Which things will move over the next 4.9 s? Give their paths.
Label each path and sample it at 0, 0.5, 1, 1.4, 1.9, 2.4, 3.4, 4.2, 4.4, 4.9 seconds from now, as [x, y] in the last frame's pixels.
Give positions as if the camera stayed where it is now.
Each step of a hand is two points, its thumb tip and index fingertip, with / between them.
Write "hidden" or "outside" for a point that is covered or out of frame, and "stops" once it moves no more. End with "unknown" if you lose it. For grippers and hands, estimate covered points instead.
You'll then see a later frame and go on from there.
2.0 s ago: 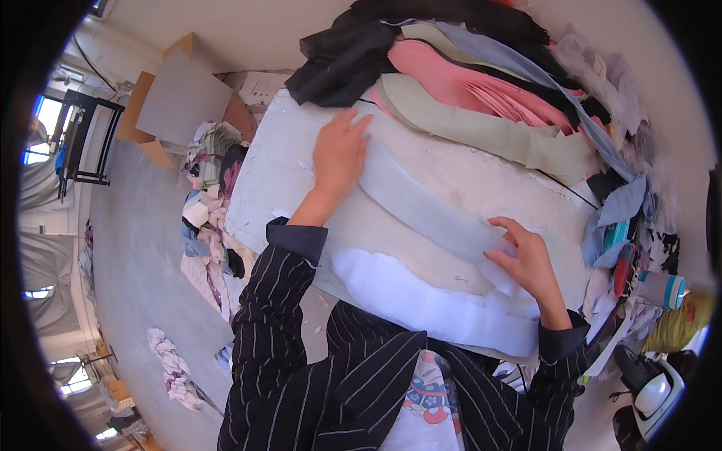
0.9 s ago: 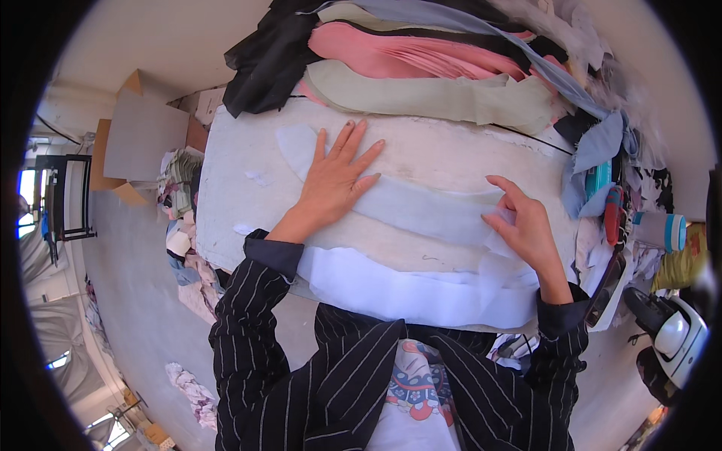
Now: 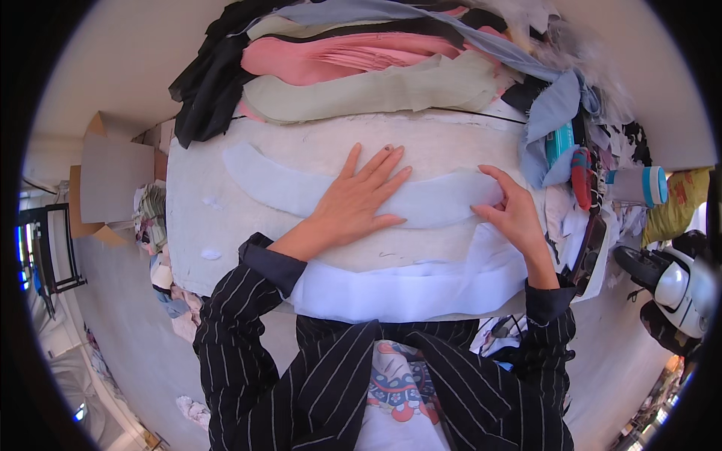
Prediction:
pale green curved fabric strip: [370, 91] [370, 91] [370, 91] [370, 91] [370, 91] [375, 93] [377, 106] [363, 198] [362, 197] [369, 201]
pale green curved fabric strip: hidden hidden hidden hidden hidden hidden hidden [366, 118] [374, 121] [378, 127]
right hand: [479, 211]/[482, 171] [482, 196]/[492, 158] [438, 170]/[436, 185] [456, 236]/[467, 230] [540, 243]/[545, 229] [284, 90]/[289, 85] [495, 144]/[482, 101] [425, 218]/[418, 184] [423, 214]/[416, 179] [425, 206]/[417, 169]

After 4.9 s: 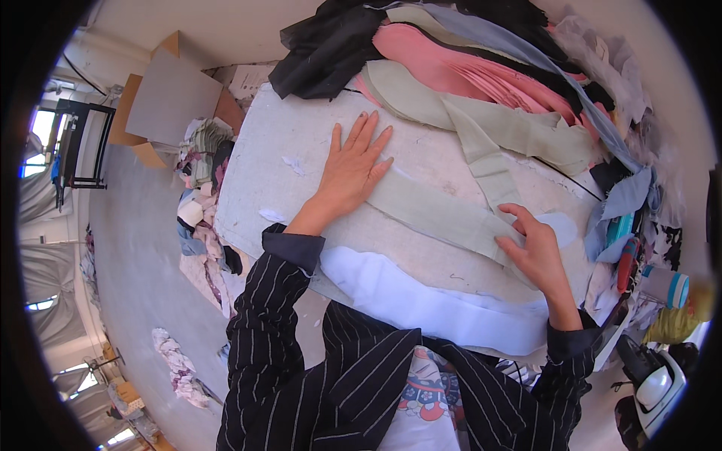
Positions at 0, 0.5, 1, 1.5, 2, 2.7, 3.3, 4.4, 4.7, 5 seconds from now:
pale green curved fabric strip: [442, 218] [437, 222] [429, 225] [428, 220] [427, 214] [443, 225] [447, 225] [443, 227] [438, 215] [438, 215]
pale green curved fabric strip: [483, 156] [479, 159] [478, 161] [521, 122] [483, 98] stops
left hand: [386, 163]/[388, 130] [412, 191]/[413, 144] [450, 231]/[466, 188] unknown
right hand: [499, 243]/[504, 207] [493, 260]/[504, 213] [506, 245]/[518, 209] [593, 130]/[601, 115] [487, 181]/[498, 182] [550, 243]/[553, 237] [554, 241]/[560, 244] [559, 237]/[567, 240] [515, 274]/[526, 242] [519, 284]/[531, 237]

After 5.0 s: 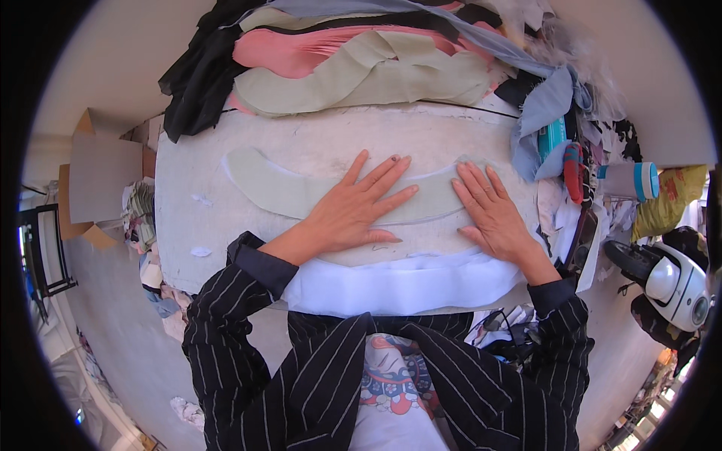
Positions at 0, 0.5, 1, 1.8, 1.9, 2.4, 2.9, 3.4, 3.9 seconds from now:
sheer white curved interfacing strip: [395, 286] [395, 286] [395, 286] [395, 286] [375, 272] [381, 270] stops
left hand: [397, 245]/[415, 186] [386, 255]/[406, 207] [354, 255]/[364, 211] [241, 242]/[236, 228] [252, 258]/[249, 245] [287, 282]/[266, 259] [299, 277]/[304, 262] [292, 268]/[291, 272] [295, 272]/[291, 285]
right hand: [460, 232]/[453, 181] [467, 227]/[460, 185] [474, 220]/[468, 181] [320, 282]/[322, 270] [315, 286]/[316, 273] [324, 271]/[322, 270] [314, 264]/[311, 258] [315, 272]/[310, 247] [311, 267]/[313, 261]

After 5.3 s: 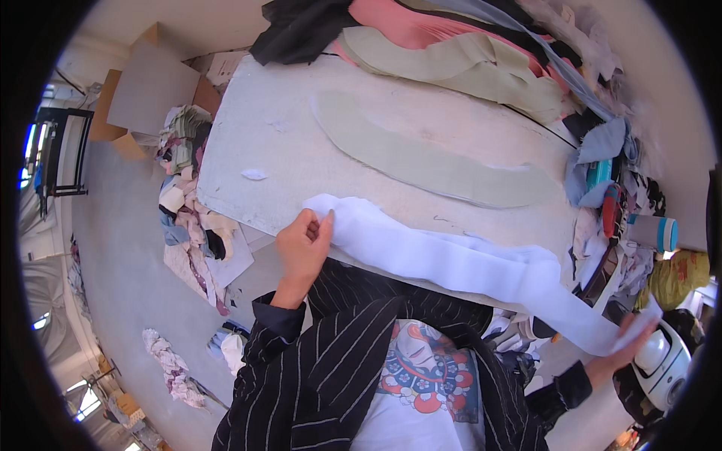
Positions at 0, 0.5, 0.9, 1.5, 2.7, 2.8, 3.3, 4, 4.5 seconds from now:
sheer white curved interfacing strip: [541, 293] [584, 271] [507, 239] [401, 177] [421, 172] [422, 172] [425, 177] [430, 175] [433, 176]
left hand: [331, 216]/[318, 231] [439, 280]/[449, 245] [415, 200]/[423, 194] [324, 114]/[321, 123] [368, 123]/[366, 93] [367, 123]/[366, 92] [401, 150]/[407, 116] [471, 209]/[492, 163] unknown
right hand: [651, 326]/[651, 313] [492, 235]/[486, 205] [451, 249]/[448, 184] [461, 210]/[459, 162] [477, 189]/[480, 147] [476, 188]/[479, 147] [489, 195]/[495, 155] [509, 192]/[521, 152] [532, 191]/[548, 161]

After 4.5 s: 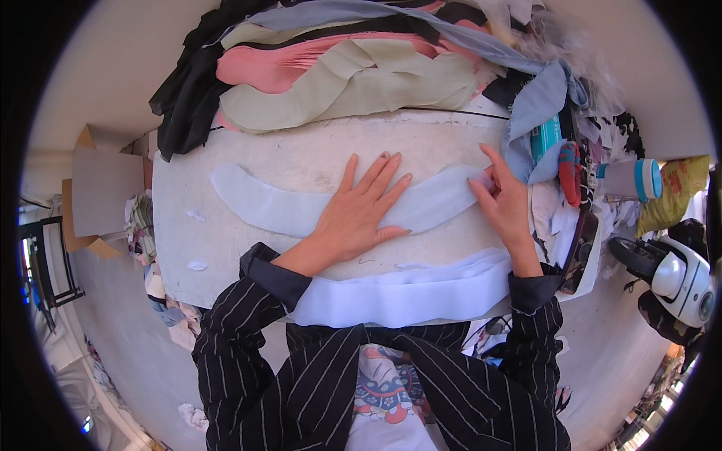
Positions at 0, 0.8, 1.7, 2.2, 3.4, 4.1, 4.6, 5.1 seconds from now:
pale green curved fabric strip: [333, 70] [333, 70] [326, 84] [385, 192] [326, 266] [297, 260] [292, 245] [314, 244]
sheer white curved interfacing strip: [352, 214] [337, 221] stops
right hand: [472, 186]/[481, 148] [434, 129]/[437, 122] [351, 81]/[361, 76] [433, 219]/[438, 213] [405, 229]/[401, 226] [435, 224]/[449, 243] [422, 213]/[430, 226] [417, 213]/[431, 201]

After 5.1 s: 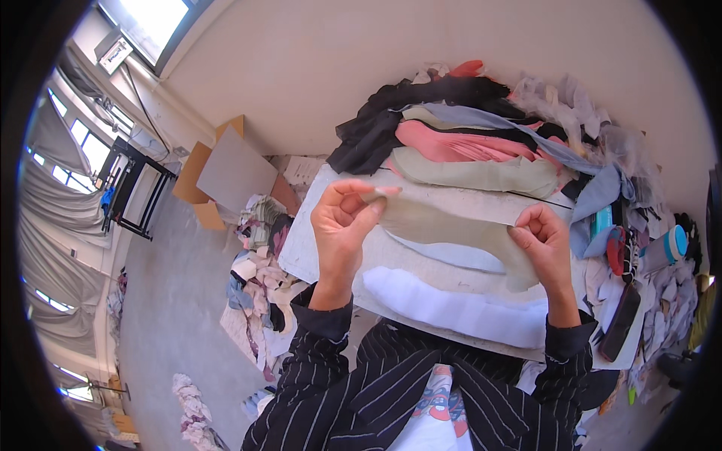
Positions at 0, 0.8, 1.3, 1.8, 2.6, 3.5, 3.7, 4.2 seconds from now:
pale green curved fabric strip: [453, 229] [452, 231] [444, 240] [434, 260] [433, 247] [447, 257] stops
left hand: [373, 204]/[367, 189] [378, 204]/[360, 174] [366, 201]/[351, 176] [377, 221]/[371, 210] [382, 205]/[376, 190] [430, 240]/[424, 205] [434, 245]/[427, 203] [449, 259]/[451, 217]
right hand: [509, 231]/[517, 225] [504, 236]/[511, 232] [507, 259]/[511, 242] [476, 284]/[478, 266] [468, 259]/[472, 242] [476, 270]/[479, 246] [479, 271]/[483, 242] [503, 269]/[508, 238]

